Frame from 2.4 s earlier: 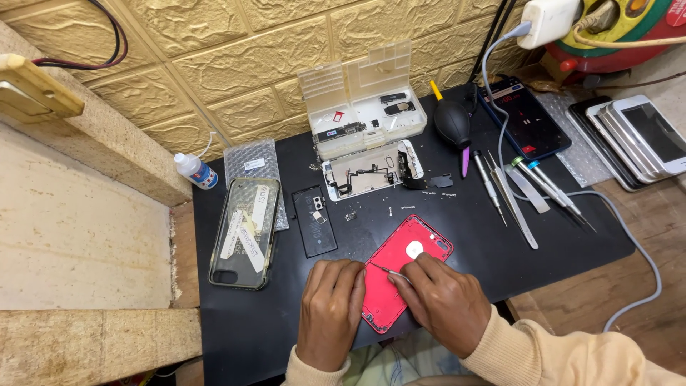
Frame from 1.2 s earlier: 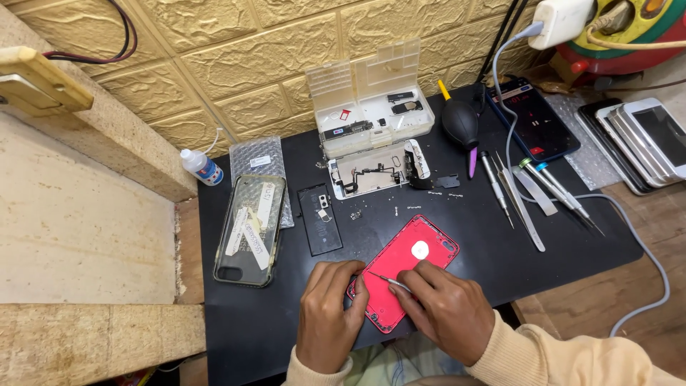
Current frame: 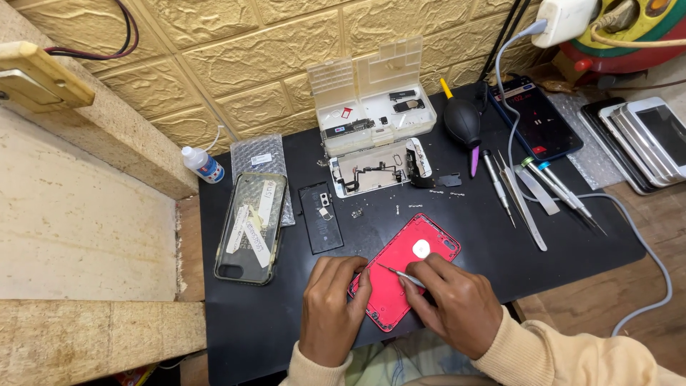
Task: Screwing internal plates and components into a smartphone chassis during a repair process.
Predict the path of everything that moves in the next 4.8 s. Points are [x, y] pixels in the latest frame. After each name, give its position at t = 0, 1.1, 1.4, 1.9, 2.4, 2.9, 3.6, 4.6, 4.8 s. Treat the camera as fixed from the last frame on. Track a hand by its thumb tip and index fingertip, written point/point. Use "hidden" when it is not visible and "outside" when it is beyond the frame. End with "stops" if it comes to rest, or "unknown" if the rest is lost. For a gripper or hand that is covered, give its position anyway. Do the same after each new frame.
silver precision screwdriver: [409, 278] [433, 286] [442, 309] [454, 308] [440, 274] [430, 266] stops
left hand: [362, 270]/[366, 266] [361, 266]/[363, 264] [358, 266]/[364, 263] [389, 290]/[377, 260] [410, 312]/[378, 268] stops
right hand: [405, 280]/[414, 280] [409, 304]/[417, 275] [418, 294]/[421, 279] [426, 296]/[426, 280] [445, 276]/[439, 268] [419, 267]/[429, 257] [410, 265]/[427, 265] [406, 269]/[431, 269] [404, 266]/[423, 264]

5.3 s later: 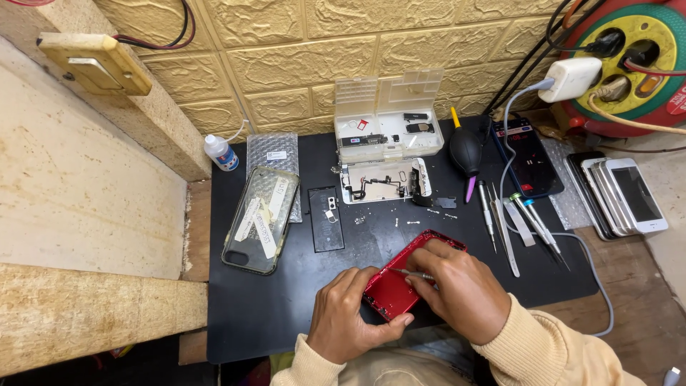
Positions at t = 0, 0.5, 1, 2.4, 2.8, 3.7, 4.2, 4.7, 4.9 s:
silver precision screwdriver: [421, 276] [424, 275] [424, 273] hidden hidden [411, 233] [389, 259] [394, 258] [390, 265]
left hand: [410, 313]/[380, 274] [412, 315]/[381, 274] [412, 315]/[382, 274] [415, 318]/[382, 273] [415, 319]/[381, 272] [415, 319]/[381, 272] [417, 322]/[383, 273] stops
right hand: [407, 277]/[413, 269] [411, 276]/[411, 270] [413, 275]/[410, 268] [410, 234]/[389, 223] [415, 237]/[391, 220] [410, 246]/[401, 243] [386, 270]/[394, 267] [394, 268]/[388, 262] [395, 270]/[390, 266]

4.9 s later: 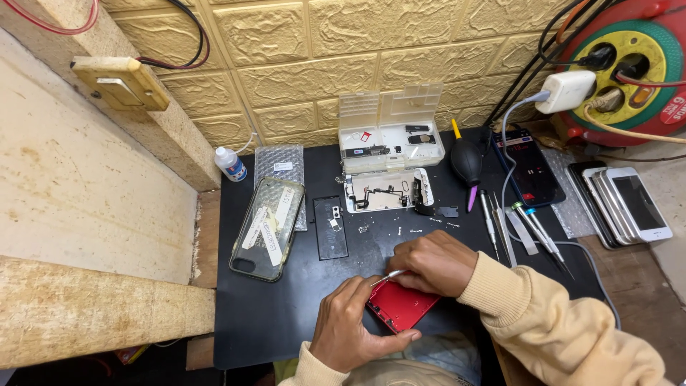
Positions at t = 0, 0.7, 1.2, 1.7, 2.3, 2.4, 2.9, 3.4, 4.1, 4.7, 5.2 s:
silver precision screwdriver: [393, 274] [391, 274] [419, 238] [439, 238] [402, 268] [403, 270] [402, 271] [398, 267] [393, 271] [399, 267] [390, 272]
left hand: [420, 333]/[383, 281] [421, 338]/[383, 280] [421, 336]/[384, 280] [423, 333]/[392, 279] [423, 341]/[373, 273] stops
right hand: [399, 279]/[394, 275] [399, 278]/[393, 273] [430, 249]/[405, 235] [433, 242]/[427, 232] [408, 279]/[407, 279] [409, 281]/[406, 280] [408, 280]/[409, 282] [396, 279]/[395, 273] [390, 283]/[392, 277] [396, 278]/[395, 273] [390, 278]/[404, 273]

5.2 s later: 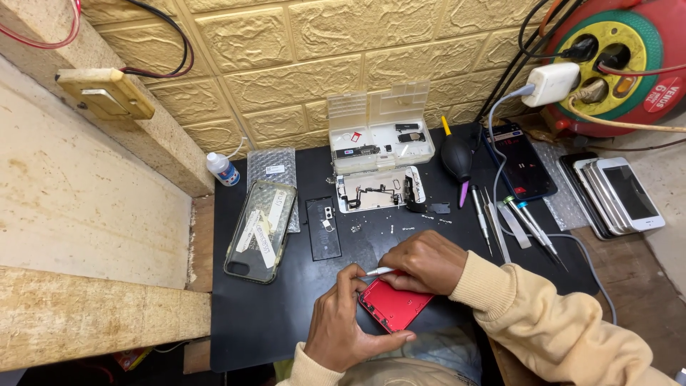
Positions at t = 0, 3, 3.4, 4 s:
silver precision screwdriver: [383, 270] [428, 230] [415, 267] [397, 274]
right hand: [383, 276]/[397, 271] [425, 234]/[417, 245] [404, 276]/[405, 277] [392, 281]/[390, 277]

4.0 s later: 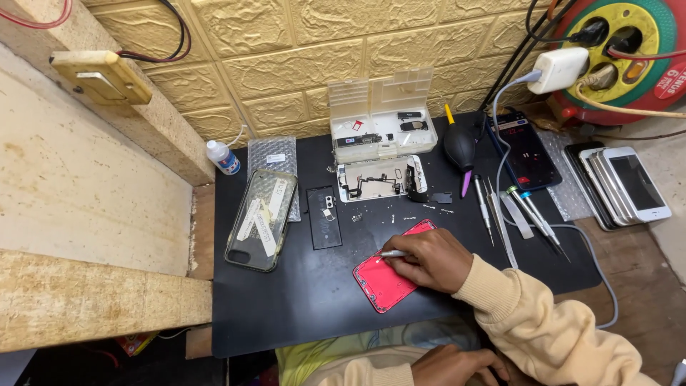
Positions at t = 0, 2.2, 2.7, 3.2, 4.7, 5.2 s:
red phone chassis: [399, 267] [399, 267] [399, 267] [402, 252] [402, 244] [401, 245]
silver precision screwdriver: [394, 253] [427, 206] [447, 218] [452, 230] [426, 209] [401, 199]
small metal bracket: [377, 255] [372, 211] stops
right hand: [390, 260]/[388, 256] [416, 211]/[407, 208] [436, 224]/[430, 219] [439, 238]/[437, 233] [429, 210]/[426, 206] [397, 206]/[400, 205]

